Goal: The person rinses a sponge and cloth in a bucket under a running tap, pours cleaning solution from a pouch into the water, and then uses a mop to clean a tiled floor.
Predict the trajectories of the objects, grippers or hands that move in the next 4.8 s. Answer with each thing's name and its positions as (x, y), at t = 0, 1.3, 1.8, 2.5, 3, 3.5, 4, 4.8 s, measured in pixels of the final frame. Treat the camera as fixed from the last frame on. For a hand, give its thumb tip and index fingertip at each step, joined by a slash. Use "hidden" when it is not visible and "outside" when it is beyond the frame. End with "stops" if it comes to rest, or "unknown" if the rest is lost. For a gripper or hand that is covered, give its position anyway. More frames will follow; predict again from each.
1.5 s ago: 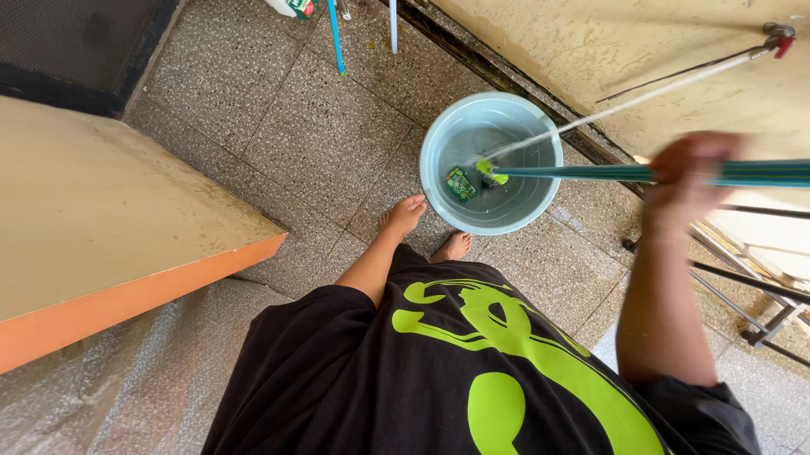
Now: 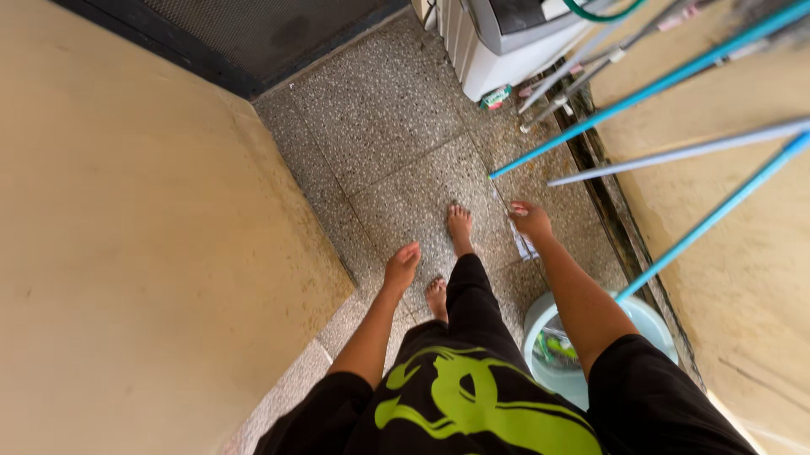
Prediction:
dark green Wipol cleaner pouch: (496, 96) (470, 125) (503, 279) (540, 384) (542, 378) (543, 332) (483, 268) (474, 182)
empty crumpled green and yellow soap pouch: (544, 348) (544, 348) (544, 348) (544, 348) (544, 348) (544, 348) (536, 335) (492, 201)
left hand: (422, 245)/(421, 237) (438, 193)/(436, 188) (492, 291)/(503, 270) (539, 381)/(530, 369) (541, 376)/(531, 365) (533, 333)/(535, 330) (470, 276)/(469, 274) (463, 189)/(454, 174)
right hand: (506, 210)/(511, 198) (486, 137)/(484, 134) (514, 287)/(510, 278) (563, 385)/(571, 377) (561, 374)/(567, 368) (554, 355)/(552, 348) (532, 336)/(533, 336) (495, 184)/(495, 182)

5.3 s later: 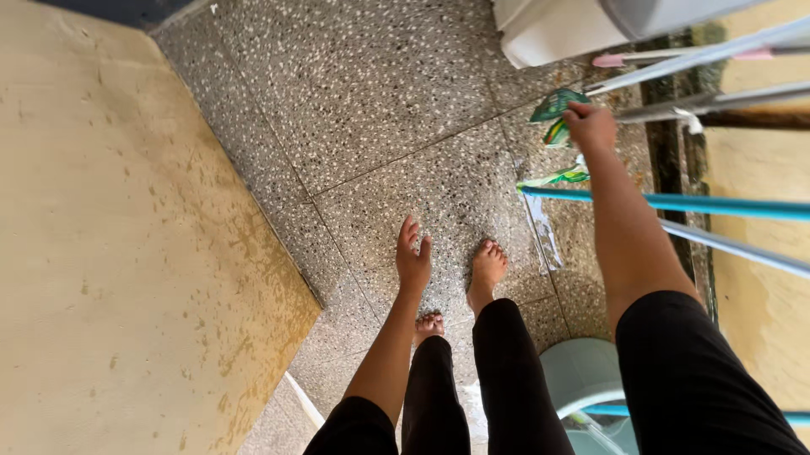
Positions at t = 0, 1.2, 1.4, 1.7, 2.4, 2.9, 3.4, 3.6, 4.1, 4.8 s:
dark green Wipol cleaner pouch: (557, 105) (579, 79) (579, 79) (579, 79) hidden hidden hidden hidden hidden hidden
empty crumpled green and yellow soap pouch: (561, 142) outside outside outside outside outside outside outside outside outside
left hand: (430, 238)/(410, 218) outside outside outside outside outside outside outside outside outside
right hand: (564, 113)/(572, 105) outside outside outside outside outside outside outside outside outside

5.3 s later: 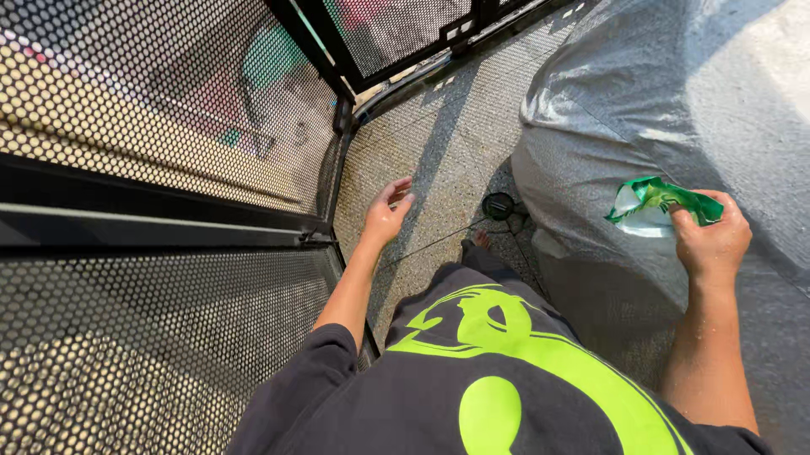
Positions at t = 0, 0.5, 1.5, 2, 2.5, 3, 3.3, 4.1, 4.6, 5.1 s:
empty crumpled green and yellow soap pouch: (658, 206) (581, 33) outside outside outside outside outside outside outside outside
left hand: (412, 198)/(408, 180) (488, 25)/(491, 8) outside outside outside outside outside outside outside outside
right hand: (679, 207)/(688, 198) (595, 31)/(594, 11) outside outside outside outside outside outside outside outside

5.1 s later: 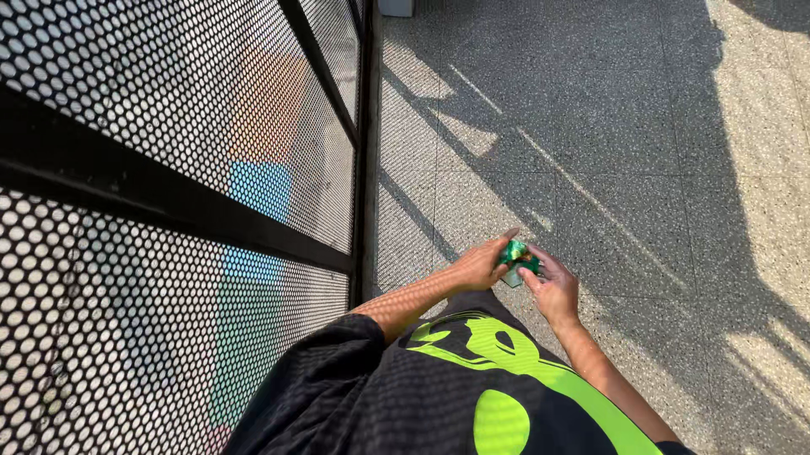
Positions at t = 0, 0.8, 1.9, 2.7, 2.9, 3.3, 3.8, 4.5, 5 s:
empty crumpled green and yellow soap pouch: (516, 259) outside outside hidden hidden hidden hidden hidden hidden
left hand: (506, 267)/(512, 224) (432, 3)/outside outside outside outside outside outside (595, 74)/(613, 90) (538, 285)/(537, 312)
right hand: (515, 275)/(522, 249) (439, 3)/outside outside outside outside outside (471, 16)/(476, 25) (460, 146)/(464, 158) (382, 241)/(379, 252)

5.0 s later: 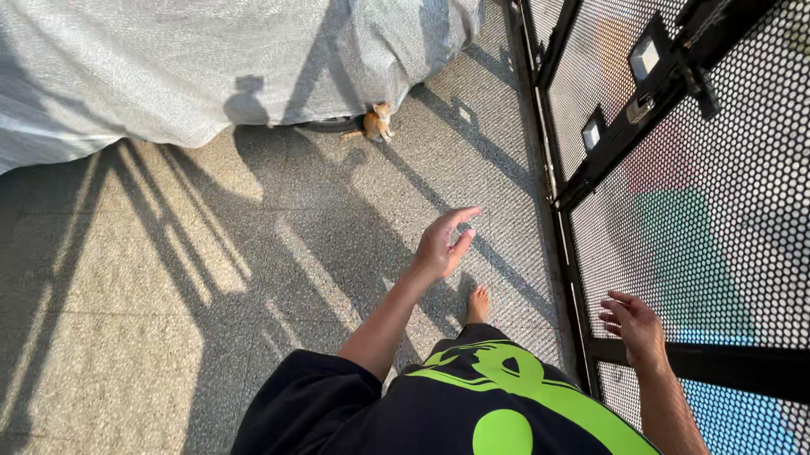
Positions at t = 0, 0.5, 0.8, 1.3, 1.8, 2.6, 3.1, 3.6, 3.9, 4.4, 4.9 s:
left hand: (470, 230)/(475, 205) (459, 76)/(461, 60) outside outside outside outside outside outside outside outside outside
right hand: (608, 298)/(606, 291) (552, 72)/(548, 70) outside outside outside outside outside outside outside outside outside

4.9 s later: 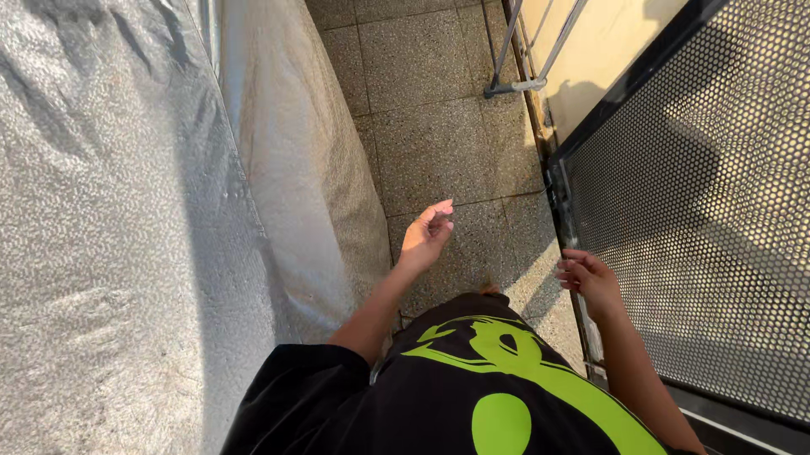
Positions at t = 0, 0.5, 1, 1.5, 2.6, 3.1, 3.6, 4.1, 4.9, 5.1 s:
left hand: (450, 226)/(449, 202) (421, 90)/(399, 67) outside outside outside outside outside outside outside outside
right hand: (571, 261)/(564, 253) (541, 63)/(533, 65) outside outside outside outside outside outside outside outside

